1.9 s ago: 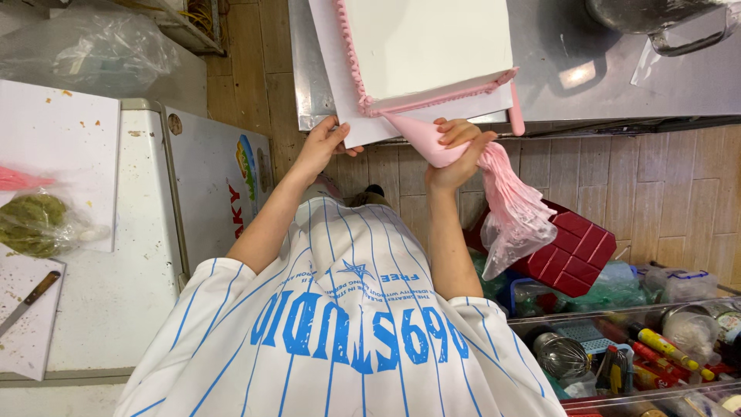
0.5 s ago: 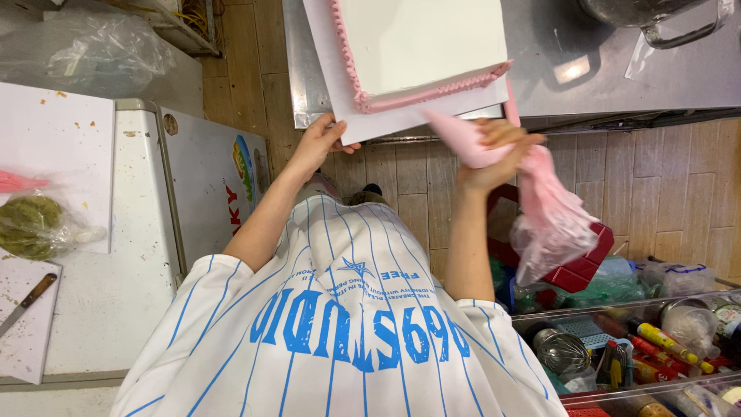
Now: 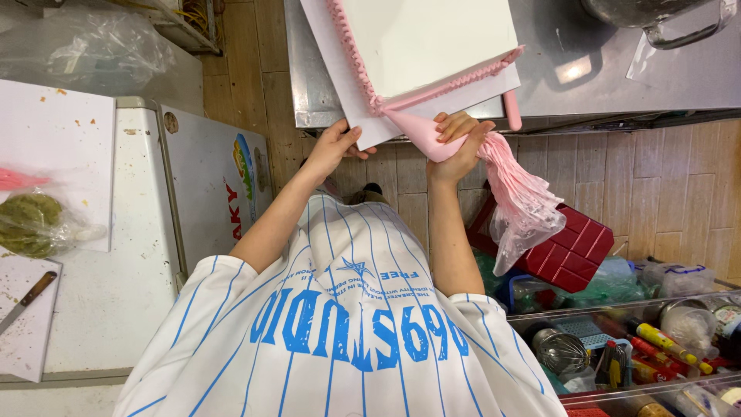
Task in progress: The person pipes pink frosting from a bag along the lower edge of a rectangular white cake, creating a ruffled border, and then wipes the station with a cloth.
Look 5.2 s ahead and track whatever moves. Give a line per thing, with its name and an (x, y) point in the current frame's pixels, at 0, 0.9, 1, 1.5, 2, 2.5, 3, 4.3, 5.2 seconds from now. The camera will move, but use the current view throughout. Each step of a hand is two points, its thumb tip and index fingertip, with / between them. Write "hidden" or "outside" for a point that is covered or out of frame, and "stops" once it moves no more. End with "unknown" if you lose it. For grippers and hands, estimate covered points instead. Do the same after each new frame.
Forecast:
pink frosting piping bag: (489, 151) (561, 160) (570, 165) (524, 156) (507, 144) (570, 157) (595, 169) (541, 144) (589, 160)
left hand: (358, 126)/(366, 126) (328, 112)/(336, 117) (327, 111)/(334, 116) (339, 117)/(347, 119) (346, 120)/(355, 123) (334, 114)/(342, 119) (332, 113)/(339, 118) (363, 129)/(372, 127) (340, 119)/(349, 123)
right hand: (493, 129)/(456, 142) (582, 142)/(540, 150) (592, 146)/(550, 153) (534, 143)/(489, 148) (510, 126)/(471, 138) (587, 141)/(544, 145) (616, 156)/(577, 149) (549, 127)/(506, 130) (616, 149)/(568, 141)

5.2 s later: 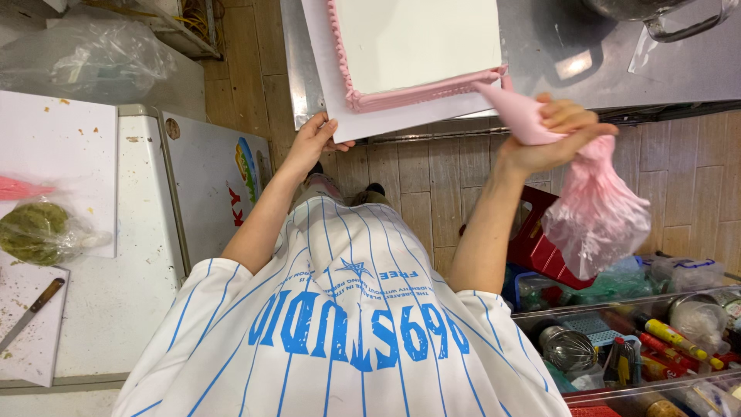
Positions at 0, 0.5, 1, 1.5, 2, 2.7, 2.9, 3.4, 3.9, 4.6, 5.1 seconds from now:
pink frosting piping bag: (585, 151) (498, 119) (554, 127) (596, 148) (605, 169) (476, 150) (476, 146) (474, 143) (527, 145) (570, 147) (499, 148)
rectangular white cake on white board: (416, 35) (419, 33) (412, 33) (409, 34) (398, 34) (412, 26) (416, 25) (420, 31) (418, 31) stops
left hand: (333, 118)/(343, 122) (339, 121)/(348, 122) (329, 116)/(338, 118) (317, 110)/(325, 115) (282, 86)/(291, 85) (340, 124)/(345, 117) (341, 123)/(345, 116) (341, 123)/(346, 116) (329, 120)/(335, 116) (313, 114)/(319, 112) (330, 124)/(335, 118)
right hand: (611, 138)/(563, 132) (497, 100)/(457, 113) (563, 107)/(516, 115) (617, 133)/(566, 135) (627, 160)/(645, 125) (490, 129)/(462, 133) (483, 122)/(449, 137) (476, 112)/(441, 128) (542, 111)/(503, 119) (605, 112)/(558, 121) (513, 117)/(474, 132)

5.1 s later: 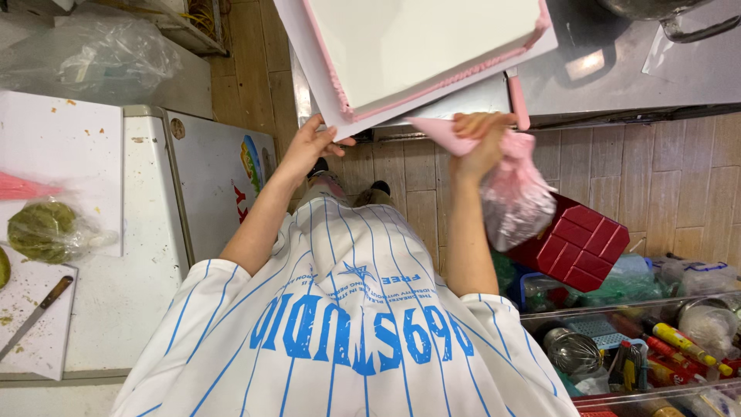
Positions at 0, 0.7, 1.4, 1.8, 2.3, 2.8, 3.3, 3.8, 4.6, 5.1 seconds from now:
pink frosting piping bag: (504, 151) (500, 148) (569, 158) (577, 165) (482, 147) (511, 146) (571, 157) (567, 164) (485, 142) (547, 146)
left hand: (334, 125)/(339, 119) (349, 135)/(350, 120) (304, 106)/(308, 100) (305, 108)/(310, 104) (341, 132)/(346, 122) (334, 128)/(339, 119) (306, 107)/(312, 102) (308, 110)/(314, 105) (334, 127)/(338, 119) (315, 114)/(321, 108)
right hand: (519, 120)/(479, 134) (506, 118)/(469, 133) (595, 124)/(552, 134) (612, 138)/(564, 142) (480, 121)/(442, 140) (514, 115)/(477, 128) (593, 125)/(550, 131) (588, 133)/(543, 139) (473, 110)/(446, 125) (551, 107)/(516, 117)

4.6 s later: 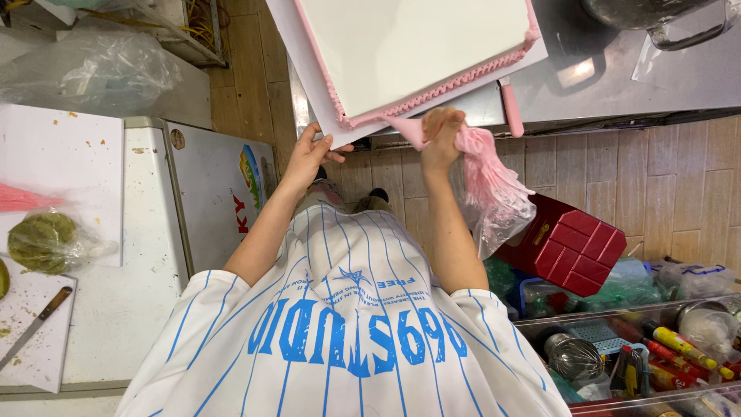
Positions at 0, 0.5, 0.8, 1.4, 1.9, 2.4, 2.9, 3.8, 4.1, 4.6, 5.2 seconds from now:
pink frosting piping bag: (475, 148) (536, 151) (572, 157) (548, 191) (439, 188) (435, 200) (458, 186) (502, 200) (516, 180) (493, 151) (512, 151)
left hand: (328, 135)/(333, 127) (309, 123)/(315, 117) (301, 116)/(307, 111) (309, 123)/(290, 98) (439, 196)/(452, 149) (459, 187)/(472, 165) (488, 208)/(481, 197) (502, 262)/(526, 189) (329, 131)/(298, 101) (296, 117)/(300, 108) (317, 135)/(328, 123)
right hand: (462, 118)/(437, 132) (538, 114)/(506, 124) (587, 117)/(551, 126) (479, 166)/(471, 162) (442, 163)/(420, 178) (465, 156)/(436, 159) (488, 174)/(461, 167) (494, 175)/(474, 153) (508, 173)/(502, 143) (490, 127)/(450, 138) (508, 124)/(466, 139)

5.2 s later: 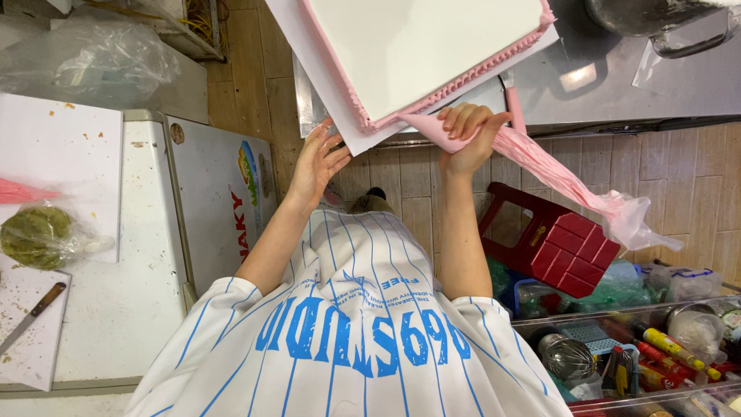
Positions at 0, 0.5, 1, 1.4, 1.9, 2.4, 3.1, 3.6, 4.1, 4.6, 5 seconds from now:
pink frosting piping bag: (515, 148) (555, 153) (586, 163) (606, 173) (496, 161) (493, 152) (581, 162) (617, 181) (530, 160) (529, 152) (542, 150)
left hand: (321, 130)/(331, 118) (309, 128)/(321, 117) (294, 122)/(304, 113) (293, 122)/(302, 114) (308, 128)/(318, 118) (309, 130)/(322, 122) (295, 125)/(301, 116) (290, 125)/(298, 115) (308, 131)/(317, 123) stops
right hand: (513, 121)/(470, 136) (561, 125)/(517, 132) (603, 138)/(558, 137) (628, 154)/(580, 151) (488, 135)/(444, 148) (484, 121)/(446, 137) (592, 133)/(546, 140) (637, 160)/(589, 154) (539, 136)/(505, 151) (535, 125)/(496, 134) (547, 124)/(504, 133)

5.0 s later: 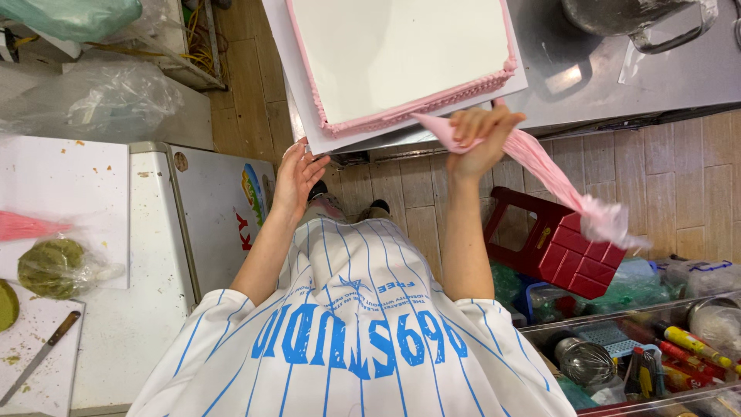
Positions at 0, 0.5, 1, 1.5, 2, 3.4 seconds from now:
pink frosting piping bag: (521, 147) (466, 152) (509, 149) (566, 165) (593, 185) (508, 150)
rectangular white cake on white board: (397, 49) (399, 48) (400, 47) (400, 48) (397, 50) (392, 70)
left hand: (298, 146)/(308, 138) (300, 147)/(314, 140) (289, 143)/(303, 136) (288, 144)/(302, 139) (292, 142)/(306, 133) (326, 150)/(351, 149)
right hand: (523, 122)/(483, 133) (424, 121)/(402, 140) (488, 114)/(454, 128) (561, 131)/(522, 135) (594, 149)/(553, 150) (497, 130)/(459, 150)

